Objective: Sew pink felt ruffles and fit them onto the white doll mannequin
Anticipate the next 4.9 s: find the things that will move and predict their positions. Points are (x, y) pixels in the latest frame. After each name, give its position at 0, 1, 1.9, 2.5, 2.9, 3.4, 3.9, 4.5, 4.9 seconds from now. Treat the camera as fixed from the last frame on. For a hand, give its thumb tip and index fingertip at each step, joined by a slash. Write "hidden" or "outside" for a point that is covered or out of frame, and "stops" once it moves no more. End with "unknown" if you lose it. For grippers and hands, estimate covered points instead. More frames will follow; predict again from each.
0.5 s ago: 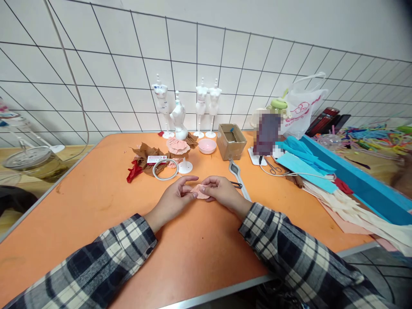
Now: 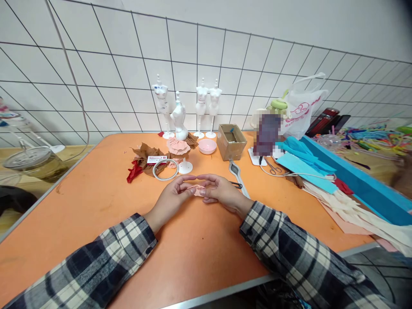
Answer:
small pink pleated ruffle: (198, 191) (190, 185) (199, 187) (196, 186) (192, 202) (202, 190) (201, 188) (201, 188) (196, 188)
left hand: (200, 188)/(198, 180) (189, 178)/(192, 182) (201, 189)/(197, 190) (198, 188)/(200, 188) (194, 197)/(200, 197) (200, 188)/(199, 192) (197, 187)/(201, 192) (199, 189)/(200, 191) (193, 186)/(201, 186)
right hand: (198, 191)/(197, 180) (201, 189)/(198, 179) (204, 184)/(203, 181) (201, 180)/(199, 183) (200, 198)/(196, 194) (203, 183)/(199, 185) (201, 186)/(200, 181) (206, 177)/(201, 179) (201, 187)/(199, 187)

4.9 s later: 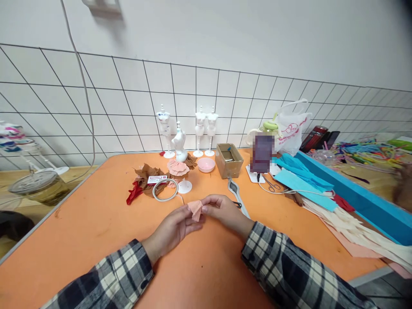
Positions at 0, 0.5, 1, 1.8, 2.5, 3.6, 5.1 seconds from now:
small pink pleated ruffle: (196, 209) (198, 215) (201, 217) (198, 212) (198, 209) (191, 196) (203, 214)
white tape roll: (165, 190) (165, 190) (165, 190) (165, 190) (165, 190) hidden (180, 193)
left hand: (193, 207)/(201, 208) (197, 211)/(198, 211) (200, 213)/(200, 214) (199, 211)/(197, 206) (191, 207)/(191, 201) (181, 184)/(177, 180) (178, 207)/(179, 205)
right hand: (201, 209)/(199, 208) (202, 212)/(198, 211) (203, 211)/(201, 212) (203, 206)/(200, 204) (200, 202)/(199, 201) (198, 197)/(196, 201) (211, 215)/(206, 209)

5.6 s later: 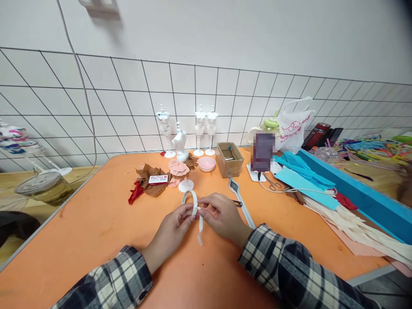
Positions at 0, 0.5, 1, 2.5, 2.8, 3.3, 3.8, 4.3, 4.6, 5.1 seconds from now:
black thread snips: (238, 203) (238, 203) (238, 203) (238, 203) (233, 202) (227, 201) (223, 199) (200, 208) (199, 209) (197, 212)
left hand: (196, 215)/(199, 204) (195, 213)/(187, 189) (196, 214)/(192, 195) (195, 219)/(199, 216) (189, 214)/(194, 209) (196, 218)/(201, 216) (185, 207)/(187, 214) (189, 210)/(193, 212) (191, 212)/(195, 213) (194, 217)/(198, 219)
right hand: (202, 210)/(199, 204) (194, 220)/(193, 220) (199, 217)/(193, 215) (205, 216)/(206, 218) (213, 201)/(212, 204) (202, 215)/(200, 216) (224, 200)/(225, 198) (203, 213)/(204, 211) (203, 214)/(204, 213) (201, 217)/(200, 215)

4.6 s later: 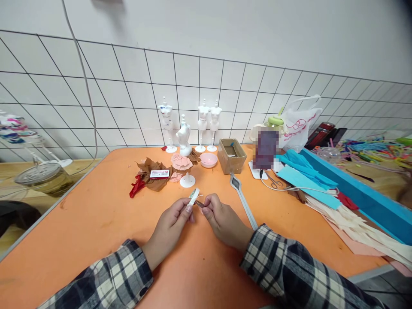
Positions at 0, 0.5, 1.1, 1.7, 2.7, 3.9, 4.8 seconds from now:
small pink pleated ruffle: (206, 209) (206, 209) (206, 209) (206, 209) (208, 214) (196, 210) (199, 219)
white tape roll: (193, 198) (194, 200) (175, 196) (162, 195) stops
black thread snips: (201, 204) (199, 207) (218, 191) (226, 197) (233, 200) stops
left hand: (192, 207)/(197, 208) (195, 211)/(200, 214) (186, 206)/(185, 207) (193, 217)/(197, 210) (200, 212)/(204, 214) (196, 207)/(197, 209) (202, 215)/(199, 197)
right hand: (204, 209)/(205, 208) (203, 212)/(202, 211) (217, 195)/(216, 190) (221, 197)/(221, 191) (206, 217)/(214, 177) (218, 192)/(215, 189) (200, 213)/(198, 213)

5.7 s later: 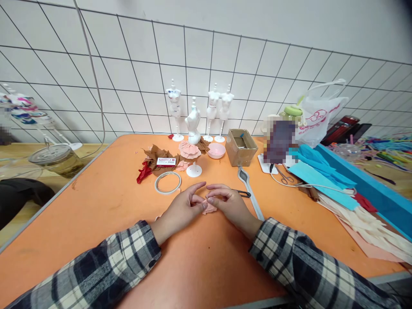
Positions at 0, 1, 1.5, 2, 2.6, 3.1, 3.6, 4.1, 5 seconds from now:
small pink pleated ruffle: (209, 207) (209, 205) (206, 207) (209, 208) (208, 212) (205, 205) (207, 204) (208, 146) (193, 148)
left hand: (211, 204)/(205, 184) (207, 203)/(206, 181) (205, 199)/(200, 177) (207, 206)/(204, 177) (208, 206)/(209, 184) (201, 195)/(203, 182) (209, 201)/(208, 205) (193, 174)/(187, 169) (194, 169)/(193, 163)
right hand: (208, 199)/(206, 198) (210, 201)/(209, 201) (212, 205)/(204, 201) (209, 203)/(207, 189) (210, 204)/(207, 204) (210, 202)/(211, 202) (207, 201)/(207, 194) (209, 144)/(206, 138) (198, 147)/(198, 147)

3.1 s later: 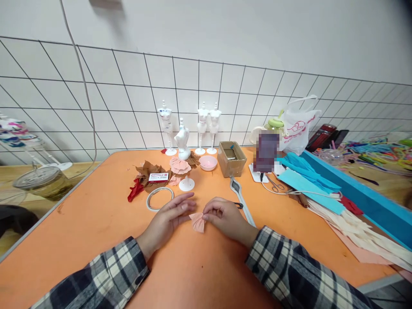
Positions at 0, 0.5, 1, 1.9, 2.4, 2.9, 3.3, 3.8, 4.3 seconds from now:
small pink pleated ruffle: (198, 221) (199, 219) (197, 165) (185, 165) (183, 167) (180, 169) (180, 167) (194, 170) (196, 174)
white doll mannequin with pink skirt: (182, 157) (182, 157) (181, 159) (184, 159) (185, 160) (186, 161) (186, 162) (189, 160) (195, 165)
left hand: (193, 211)/(195, 197) (201, 216)/(201, 221) (186, 189)/(180, 184) (187, 183)/(186, 178) (187, 182)/(184, 178) (186, 183)/(183, 186) (186, 183)/(183, 183) (189, 184)/(186, 188) (190, 187)/(186, 192)
right hand: (203, 217)/(203, 218) (199, 216)/(199, 209) (197, 161)/(195, 155) (189, 162)/(189, 162) (192, 162)/(188, 162) (185, 166)/(190, 166) (185, 166)/(191, 159) (203, 167)/(209, 160) (197, 172)/(210, 152)

